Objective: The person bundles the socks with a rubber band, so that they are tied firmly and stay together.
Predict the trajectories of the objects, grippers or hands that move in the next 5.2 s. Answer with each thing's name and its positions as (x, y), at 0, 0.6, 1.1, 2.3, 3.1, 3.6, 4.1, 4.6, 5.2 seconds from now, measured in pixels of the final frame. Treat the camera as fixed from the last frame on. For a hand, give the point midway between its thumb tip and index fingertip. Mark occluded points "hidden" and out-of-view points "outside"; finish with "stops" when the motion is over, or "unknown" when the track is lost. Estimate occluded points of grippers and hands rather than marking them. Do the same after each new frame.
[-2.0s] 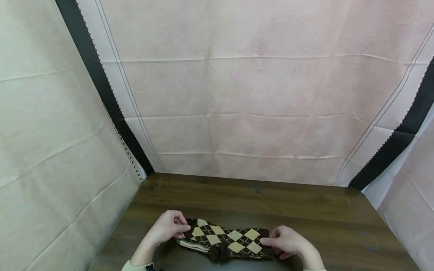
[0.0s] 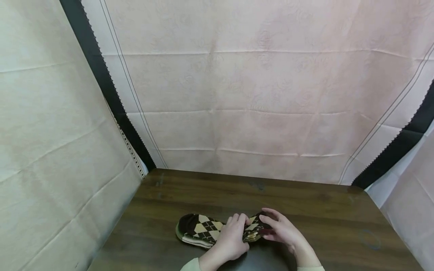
thin blue rubber band: (370, 239) (370, 239) (370, 239) (370, 239) (349, 223) (336, 213) (288, 220) stops
right hand: (260, 213) (270, 212) (275, 211) (360, 240) unknown

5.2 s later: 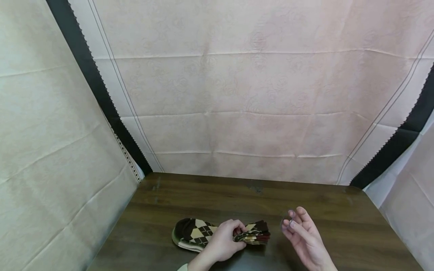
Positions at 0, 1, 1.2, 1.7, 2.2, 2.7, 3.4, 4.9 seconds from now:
stack of argyle socks: (220, 235) (220, 235) (220, 235) (220, 236) (220, 235) (220, 235) (211, 233) (217, 237)
thin blue rubber band: (288, 221) (288, 223) (285, 230) (263, 234) (257, 235) (252, 242) (270, 233) (252, 235)
left hand: (245, 240) (245, 240) (245, 239) (245, 241) (245, 243) (247, 238) (229, 219) (244, 240)
right hand: (292, 218) (287, 213) (274, 217) (255, 231) (247, 234) (243, 239) (258, 229) (245, 232)

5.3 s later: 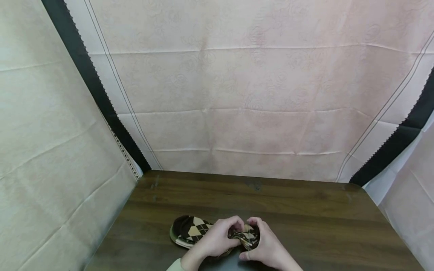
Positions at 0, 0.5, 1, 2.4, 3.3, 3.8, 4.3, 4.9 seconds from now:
stack of argyle socks: (216, 235) (215, 235) (218, 237) (216, 237) (214, 230) (218, 232) (222, 233) (225, 232)
thin blue rubber band: (248, 238) (244, 241) (241, 230) (242, 235) (250, 223) (262, 221) (263, 235) (262, 231)
left hand: (243, 237) (240, 236) (235, 218) (229, 215) (221, 204) (238, 216) (248, 236) (244, 245)
right hand: (241, 237) (239, 236) (243, 234) (247, 254) (254, 209) (257, 207) (252, 222) (253, 225)

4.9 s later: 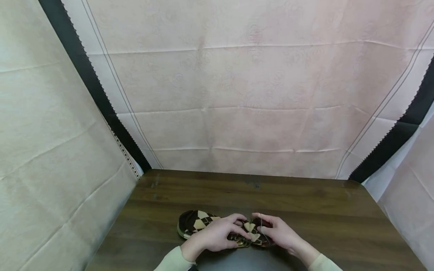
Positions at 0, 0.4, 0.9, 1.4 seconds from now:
thin blue rubber band: (261, 228) (254, 229) (252, 229) (250, 233)
left hand: (243, 242) (242, 242) (234, 243) (232, 242)
right hand: (253, 222) (247, 228) (246, 229) (250, 232)

